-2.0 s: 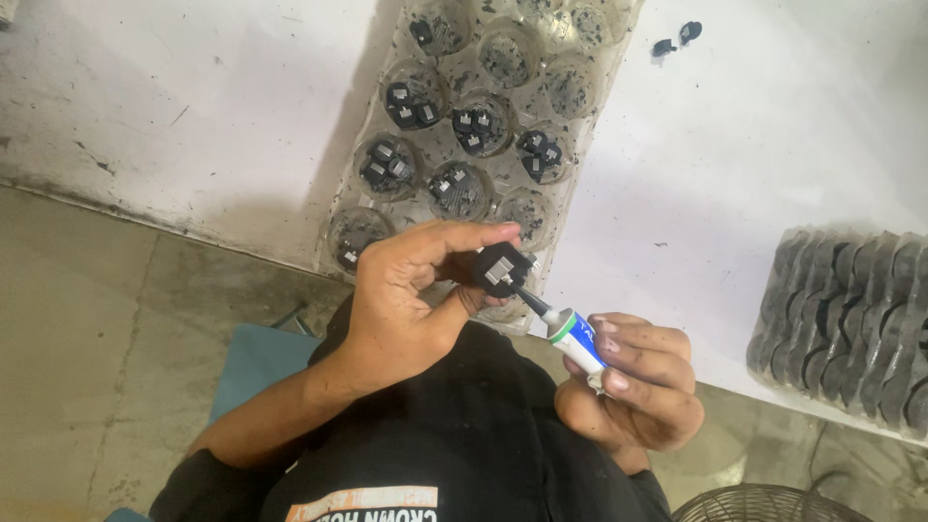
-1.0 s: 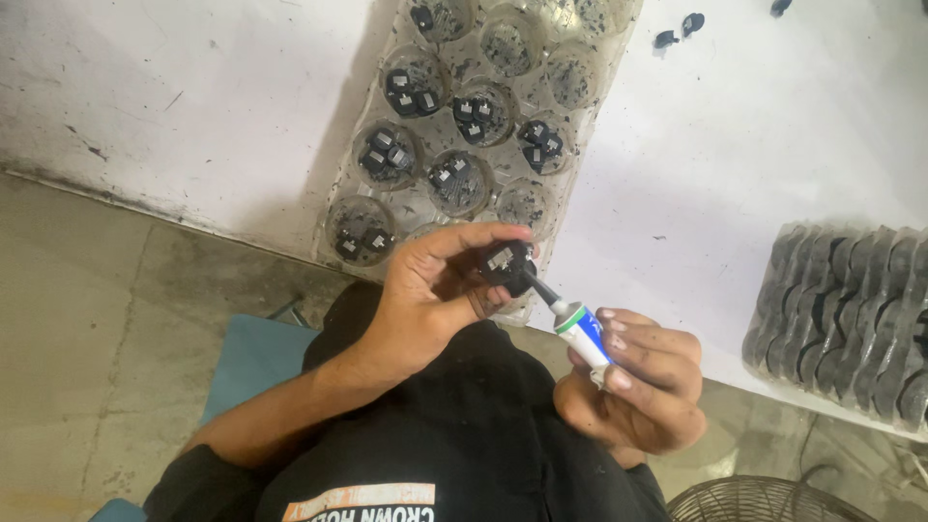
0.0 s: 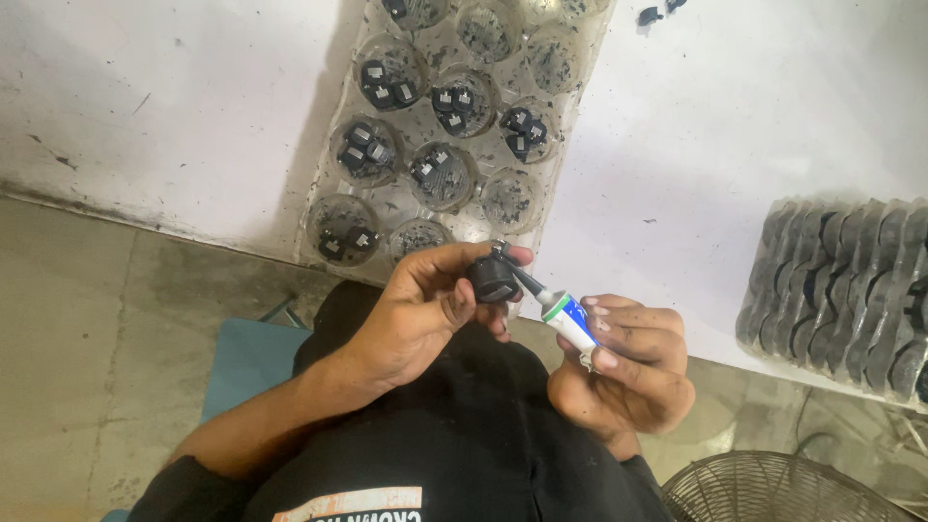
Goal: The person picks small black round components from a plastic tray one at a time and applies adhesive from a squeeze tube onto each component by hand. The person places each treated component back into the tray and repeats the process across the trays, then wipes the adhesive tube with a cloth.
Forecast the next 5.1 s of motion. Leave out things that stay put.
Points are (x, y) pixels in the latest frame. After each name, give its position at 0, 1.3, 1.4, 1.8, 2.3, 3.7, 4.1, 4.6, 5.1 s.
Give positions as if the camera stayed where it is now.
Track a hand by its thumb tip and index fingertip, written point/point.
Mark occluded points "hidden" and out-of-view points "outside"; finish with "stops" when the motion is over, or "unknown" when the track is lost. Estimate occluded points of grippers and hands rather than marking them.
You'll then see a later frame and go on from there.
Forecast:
white and blue adhesive tube: (570, 322) (425, 228) (401, 215) (349, 180) (188, 150) (124, 149) (118, 127) (159, 94) (192, 73)
small black component: (493, 277) (302, 203) stops
small black component: (377, 152) hidden hidden (250, 82) outside outside (46, 47) (93, 35) (122, 12)
left hand: (470, 286)/(504, 258) (255, 146)/(272, 119) (262, 124)/(282, 107) (259, 97)/(263, 85) (58, 85)/(40, 1) (43, 77)/(49, 4) (65, 87)/(112, 48) (82, 61)/(137, 38) (102, 25)/(145, 8)
right hand: (558, 352)/(611, 348) (427, 237)/(454, 243) (406, 226)/(435, 220) (347, 194)/(383, 184) (188, 159)/(211, 175) (123, 173)/(110, 165) (117, 137)/(133, 148) (167, 110)/(167, 112) (193, 89)/(211, 89)

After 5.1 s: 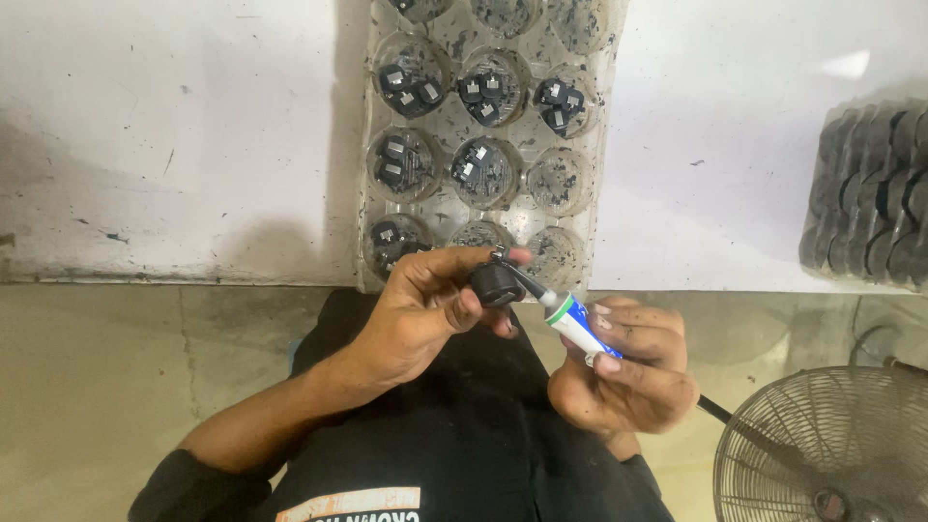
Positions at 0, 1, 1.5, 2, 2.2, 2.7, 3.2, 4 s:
white and blue adhesive tube: (574, 325) (674, 271) (709, 296) (697, 311) (679, 278) (632, 309) (638, 316) (636, 325)
small black component: (496, 281) (451, 162) stops
small black component: outside outside outside (416, 19) (421, 29) (510, 242) (518, 247) (525, 250)
left hand: (473, 296)/(496, 258) (455, 178)/(457, 148) unknown
right hand: (585, 345)/(622, 352) (674, 281)/(722, 302) (709, 307)/(761, 332) (701, 325)/(748, 345) (687, 298)/(735, 300) (624, 313)/(691, 338) (622, 318)/(686, 348) (605, 338)/(662, 356)

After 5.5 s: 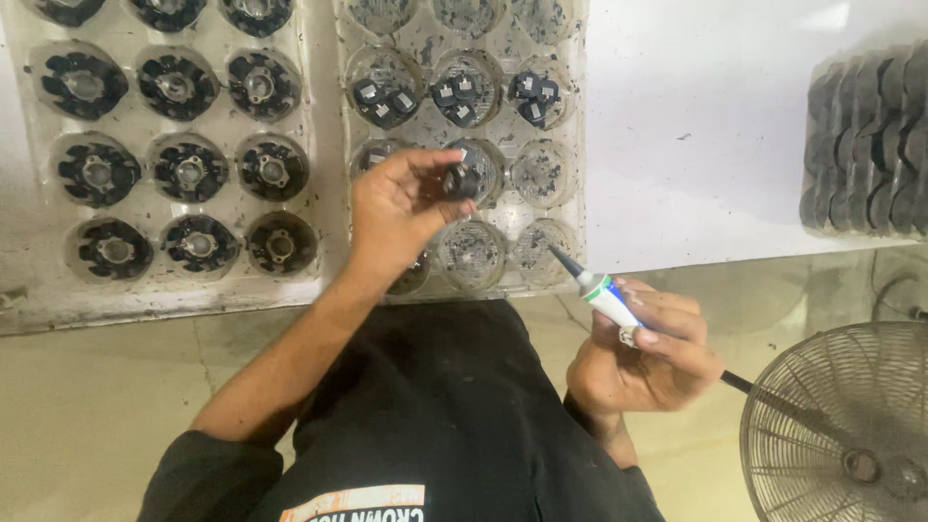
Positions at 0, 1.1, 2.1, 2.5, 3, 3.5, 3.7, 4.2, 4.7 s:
white and blue adhesive tube: (609, 300) (746, 268) (470, 174) (285, 117) outside outside outside outside outside
small black component: (460, 181) (493, 174) stops
clear plastic tray of round stators: (174, 109) (174, 109) (174, 109) outside outside outside outside outside (558, 99)
round black stator with metal hub: (113, 249) (113, 249) (113, 249) (113, 249) (57, 272) (56, 274) (10, 273) outside (198, 71)
round black stator with metal hub: (99, 173) (99, 173) (99, 173) (99, 173) (61, 195) (63, 194) (35, 191) outside (358, 19)
round black stator with metal hub: (188, 171) (188, 171) (188, 171) (188, 171) (158, 209) (159, 209) (135, 212) (45, 193) (429, 151)
left hand: (470, 211)/(460, 162) (514, 211)/(509, 194) (186, 264)/(167, 268) (188, 247)/(155, 259) (120, 294)/(78, 287) (116, 304)/(82, 293) (77, 318)/(51, 310) outside (223, 240)/(180, 191)
right hand: (599, 303)/(648, 330) (746, 277)/(798, 283) (472, 198)/(474, 152) (281, 146)/(281, 107) outside outside outside outside outside

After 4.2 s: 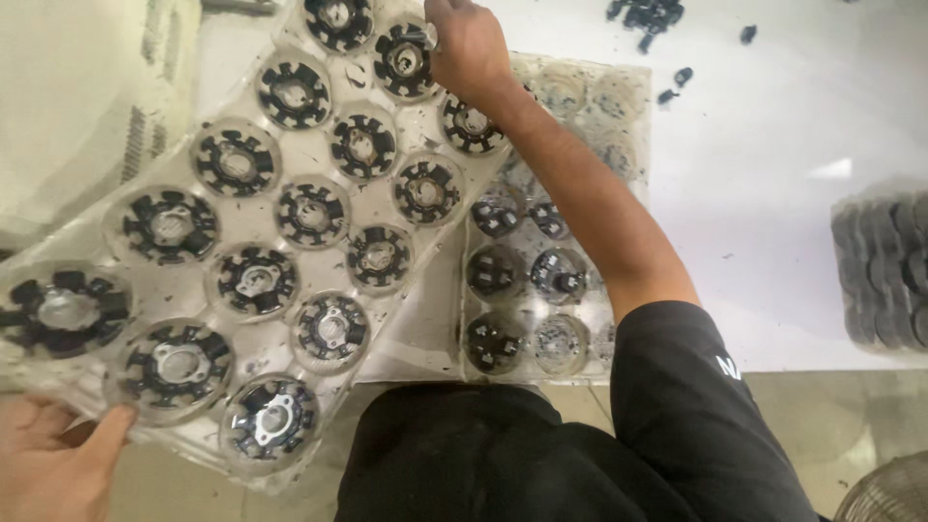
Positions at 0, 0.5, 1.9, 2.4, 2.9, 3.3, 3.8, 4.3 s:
white and blue adhesive tube: (431, 35) (856, 114) (821, 160) (800, 148) (778, 136) (773, 267) (784, 339) (833, 348)
clear plastic tray of round stators: (310, 212) (645, 234) (798, 265) (773, 250) (791, 242) (830, 198) (869, 282) (869, 282)
round black stator with metal hub: (65, 310) (416, 207) (632, 311) (635, 374) (675, 354) (669, 347) (692, 349) (728, 353)
round black stator with metal hub: (170, 228) (518, 180) (692, 265) (663, 306) (705, 290) stops
round black stator with metal hub: (255, 280) (560, 268) (747, 304) (716, 308) (773, 292) stops
left hand: (130, 414)/(106, 395) (407, 323)/(387, 286) (699, 373)/(673, 361) (714, 402)/(692, 390) (714, 379)/(693, 377) (701, 381)/(675, 375) (701, 375)/(695, 353) (759, 369)/(736, 351)
right hand: (443, 40)/(433, 15) (855, 118)/(875, 104) (818, 160)/(826, 150) unknown

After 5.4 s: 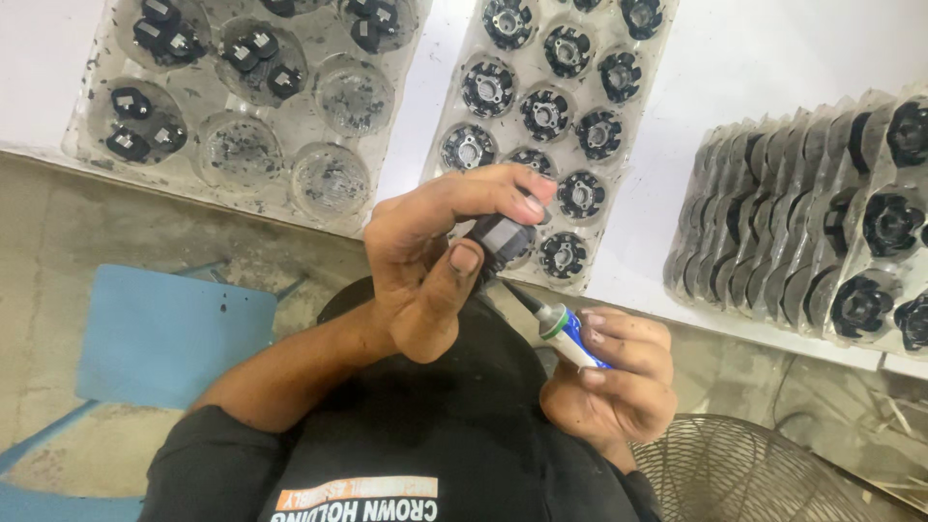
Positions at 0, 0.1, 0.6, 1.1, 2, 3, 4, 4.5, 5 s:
white and blue adhesive tube: (567, 335) (567, 334) (567, 334) (571, 336) (573, 324) (642, 299) (663, 278) (601, 288) (589, 311)
round black stator with metal hub: (486, 244) (490, 246) (503, 236) (501, 231) (486, 231) (441, 211) hidden hidden hidden
round black stator with metal hub: (468, 151) (468, 151) (468, 151) (468, 151) (468, 151) (468, 151) (516, 229) (526, 176) (544, 204)
left hand: (467, 248)/(521, 215) (467, 249)/(522, 219) (484, 230)/(533, 215) (466, 205)/(522, 197) (436, 186)/(489, 175) (429, 184)/(442, 178) (504, 231)/(511, 202) (504, 168)/(551, 131) (512, 207)/(558, 187)
right hand: (566, 346)/(601, 369) (561, 343)/(595, 368) (541, 359)/(579, 366) (554, 354)/(587, 364) (538, 358)/(589, 356) (639, 305)/(682, 327) (670, 290)/(699, 291) (588, 289)/(635, 310) (585, 313)/(615, 342)

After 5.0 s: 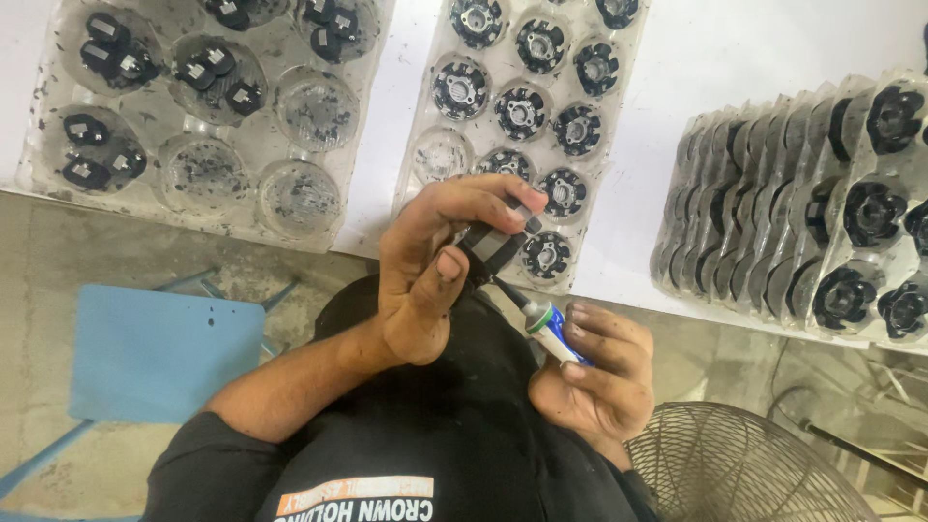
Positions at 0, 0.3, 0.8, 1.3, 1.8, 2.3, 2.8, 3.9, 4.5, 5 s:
white and blue adhesive tube: (552, 332) (544, 332) (548, 333) (566, 324) (564, 325) (558, 317) (606, 315) (612, 283) (571, 351) (553, 356)
round black stator with metal hub: (486, 244) (488, 249) (484, 238) (479, 234) (482, 245) (477, 239) (442, 160) stops
round black stator with metal hub: (505, 168) (505, 168) (505, 168) (505, 168) (505, 168) (505, 168) (505, 168) (488, 217) (512, 271) (511, 276)
left hand: (446, 256)/(503, 223) (451, 246)/(506, 219) (437, 218)/(498, 205) (422, 196)/(483, 178) (432, 203)/(496, 201) (425, 197)/(489, 205) (432, 135)/(439, 128) (485, 267)/(462, 170) (485, 286)/(533, 244) (480, 277)/(531, 245)
right hand: (550, 333)/(578, 364) (519, 383)/(552, 363) (520, 380)/(553, 361) (546, 361)/(590, 352) (543, 368)/(574, 353) (560, 322)/(584, 342) (599, 326)/(637, 332) (615, 298)/(640, 293) (558, 350)/(604, 379) (534, 390)/(564, 385)

